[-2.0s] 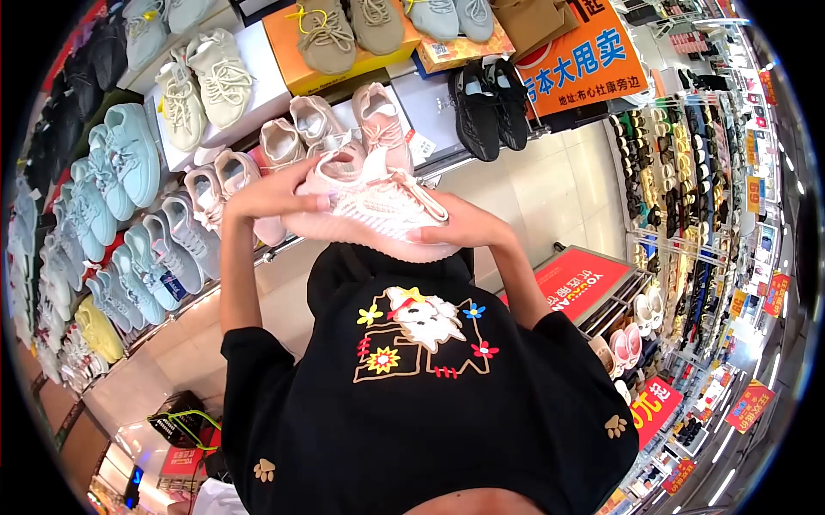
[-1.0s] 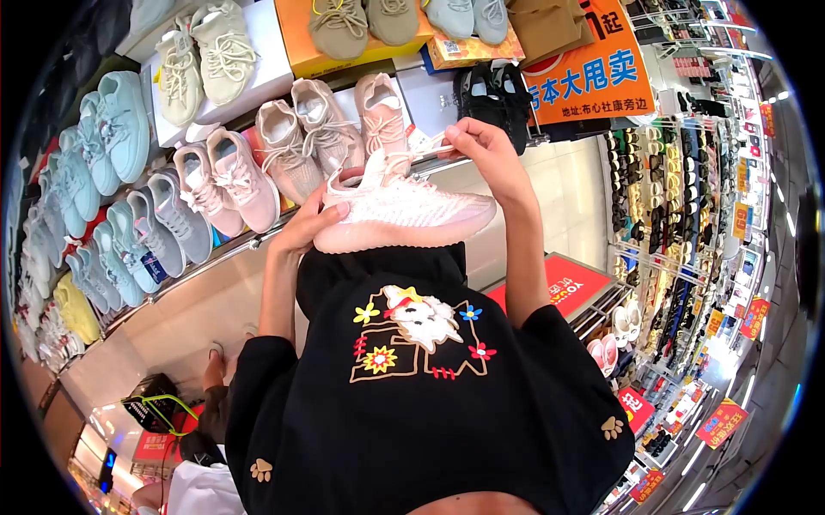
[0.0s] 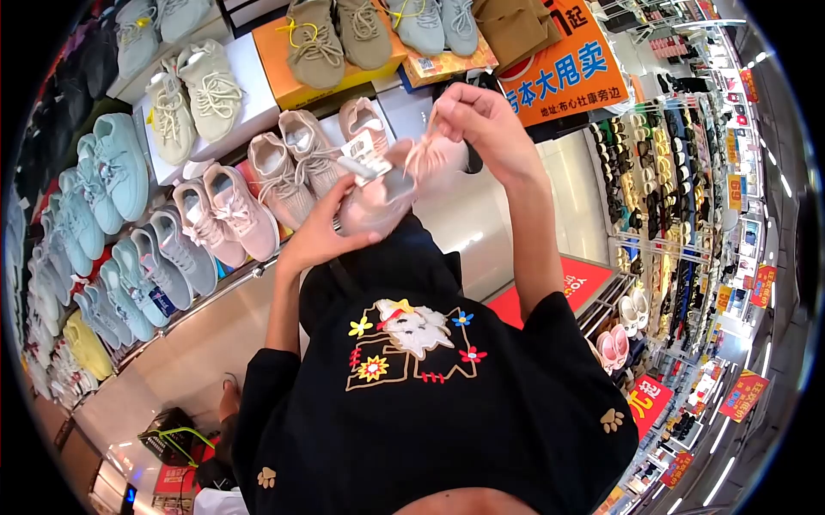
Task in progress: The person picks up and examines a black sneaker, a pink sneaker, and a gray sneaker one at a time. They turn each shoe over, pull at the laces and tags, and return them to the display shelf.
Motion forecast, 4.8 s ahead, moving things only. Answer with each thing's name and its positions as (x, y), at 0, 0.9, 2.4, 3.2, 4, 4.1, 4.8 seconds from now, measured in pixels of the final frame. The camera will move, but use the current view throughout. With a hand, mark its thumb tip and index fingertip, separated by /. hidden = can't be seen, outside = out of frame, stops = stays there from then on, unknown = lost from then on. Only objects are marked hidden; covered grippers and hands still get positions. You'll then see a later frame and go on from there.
pink knit sneaker: (397, 184) (412, 188) (387, 220) (388, 225) (396, 217) (395, 215) (405, 212)
left hand: (376, 238)/(360, 177) (367, 206)/(361, 177) (376, 156)/(399, 160) (362, 149)/(383, 144) (366, 153)/(385, 146) (368, 157)/(383, 148) (390, 162)/(395, 156)
right hand: (443, 106)/(438, 119) (433, 115)/(420, 132) (374, 89)/(375, 99) (382, 173)/(390, 156) (396, 156)/(386, 154) (399, 153)/(392, 154) (418, 138)/(411, 134)

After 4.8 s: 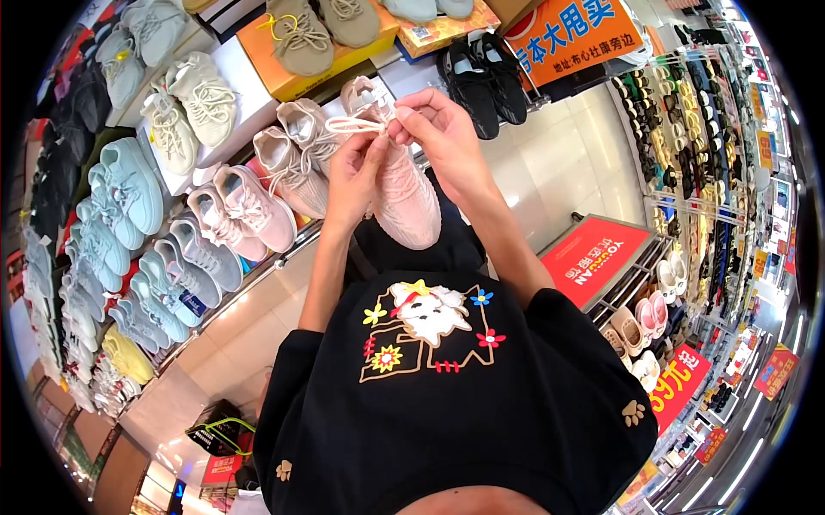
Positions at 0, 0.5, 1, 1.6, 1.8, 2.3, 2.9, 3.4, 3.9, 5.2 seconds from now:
pink knit sneaker: (404, 191) (408, 170) (414, 186) (390, 188) (401, 188) (381, 184) (372, 202) (370, 204) (361, 219) (281, 169)
left hand: (383, 140)/(390, 133) (375, 137)/(381, 125) (377, 140)/(390, 126) (385, 159)/(386, 150) (392, 161)/(390, 149) (391, 160)/(388, 148) (382, 176)/(378, 164) (368, 180)/(365, 169) (362, 167)/(356, 154) (267, 206)/(270, 170)
right hand: (403, 111)/(396, 108) (408, 127)/(402, 119) (416, 142)/(414, 130) (393, 150)/(395, 127) (380, 158)/(388, 139) (386, 129)/(390, 130) (376, 131)/(375, 132) (367, 130)/(369, 151) (364, 128)/(348, 140) (326, 168)/(329, 133)

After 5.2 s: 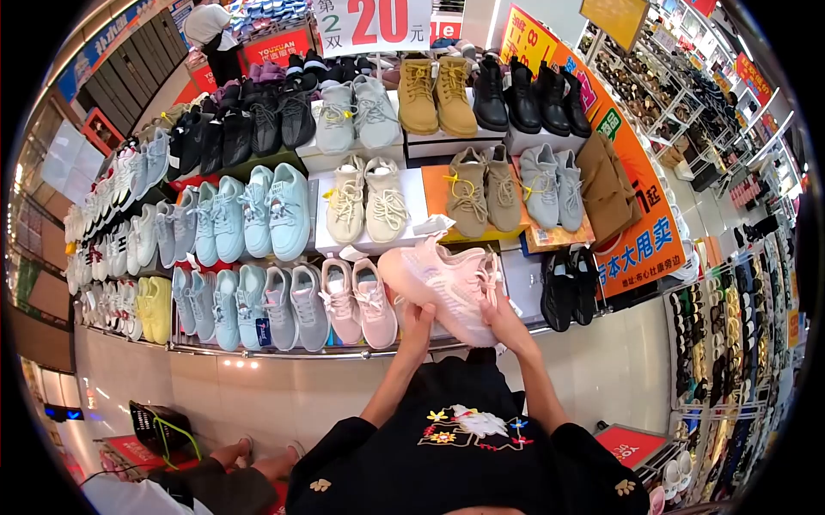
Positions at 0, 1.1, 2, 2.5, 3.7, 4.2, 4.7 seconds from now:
pink knit sneaker: (442, 288) (456, 332) (475, 333) (422, 272) (462, 286) (468, 294) (479, 300)
left hand: (427, 305)/(426, 285) (421, 298)/(429, 293) (438, 334)/(451, 333) (404, 305)/(428, 292) (426, 301)/(424, 286) (455, 322)/(448, 313) (468, 337)/(465, 329)
right hand: (475, 303)/(479, 282) (473, 353)/(472, 321) (554, 292)/(541, 286) (493, 324)/(483, 316) (514, 314)/(505, 310) (479, 332)/(477, 330) (487, 323)/(484, 323)

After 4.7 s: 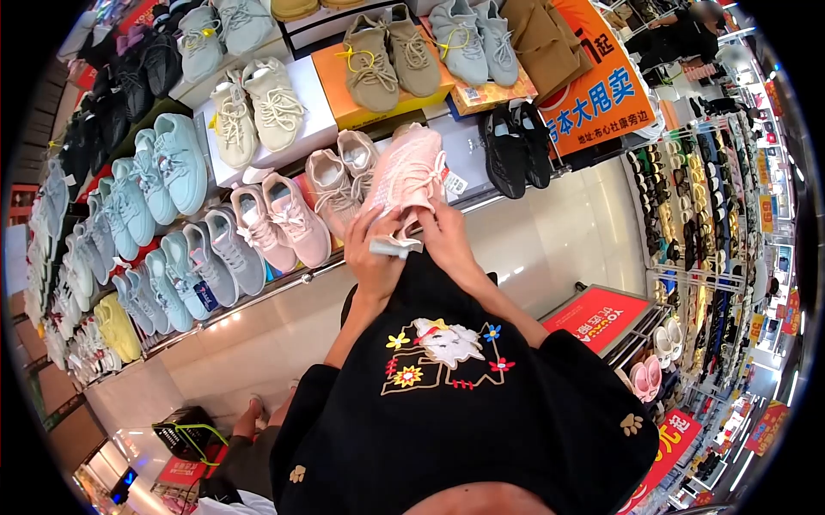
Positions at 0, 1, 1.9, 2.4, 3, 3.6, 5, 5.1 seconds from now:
pink knit sneaker: (404, 184) (433, 215) (426, 212) (433, 221) (432, 215) (437, 218) (420, 214) (414, 214)
left hand: (402, 232)/(394, 223) (414, 209)/(409, 200) (408, 200)/(407, 203) (402, 200)/(408, 212) (408, 202)/(411, 208) (424, 218)/(418, 204) (416, 236)/(410, 221) (414, 236)/(406, 221)
right hand: (420, 210)/(418, 209) (449, 209)/(451, 222) (440, 197)/(439, 198) (452, 193)/(447, 204) (452, 194)/(448, 202) (450, 207)/(447, 206) (447, 246)/(441, 246) (446, 242)/(438, 242)

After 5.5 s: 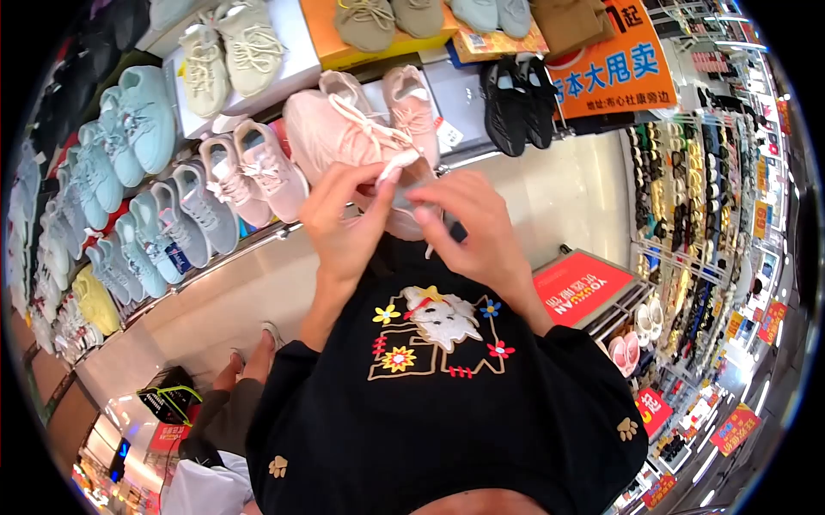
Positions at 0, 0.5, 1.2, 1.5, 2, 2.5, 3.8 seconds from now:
pink knit sneaker: (355, 148) (374, 138) (262, 56) (198, 27) outside outside outside
left hand: (391, 174)/(383, 166) (407, 193)/(404, 185) (313, 152)/(308, 73) (258, 107)/(244, 45) (267, 35)/outside (202, 58)/outside (204, 75)/outside
right hand: (428, 214)/(425, 198) (416, 194)/(411, 183) (379, 74)/(386, 44) outside unknown

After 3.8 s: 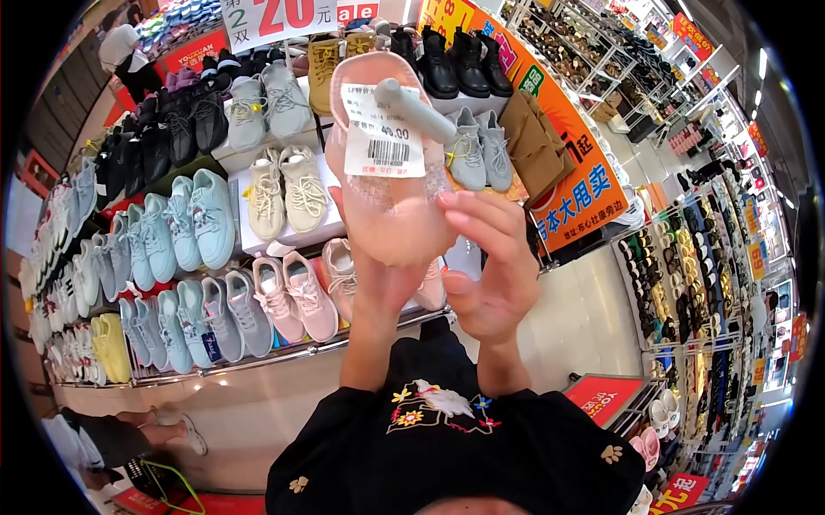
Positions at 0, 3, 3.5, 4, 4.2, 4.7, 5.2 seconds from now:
pink knit sneaker: (387, 161) hidden hidden (523, 114) (450, 134) (359, 152) (328, 154)

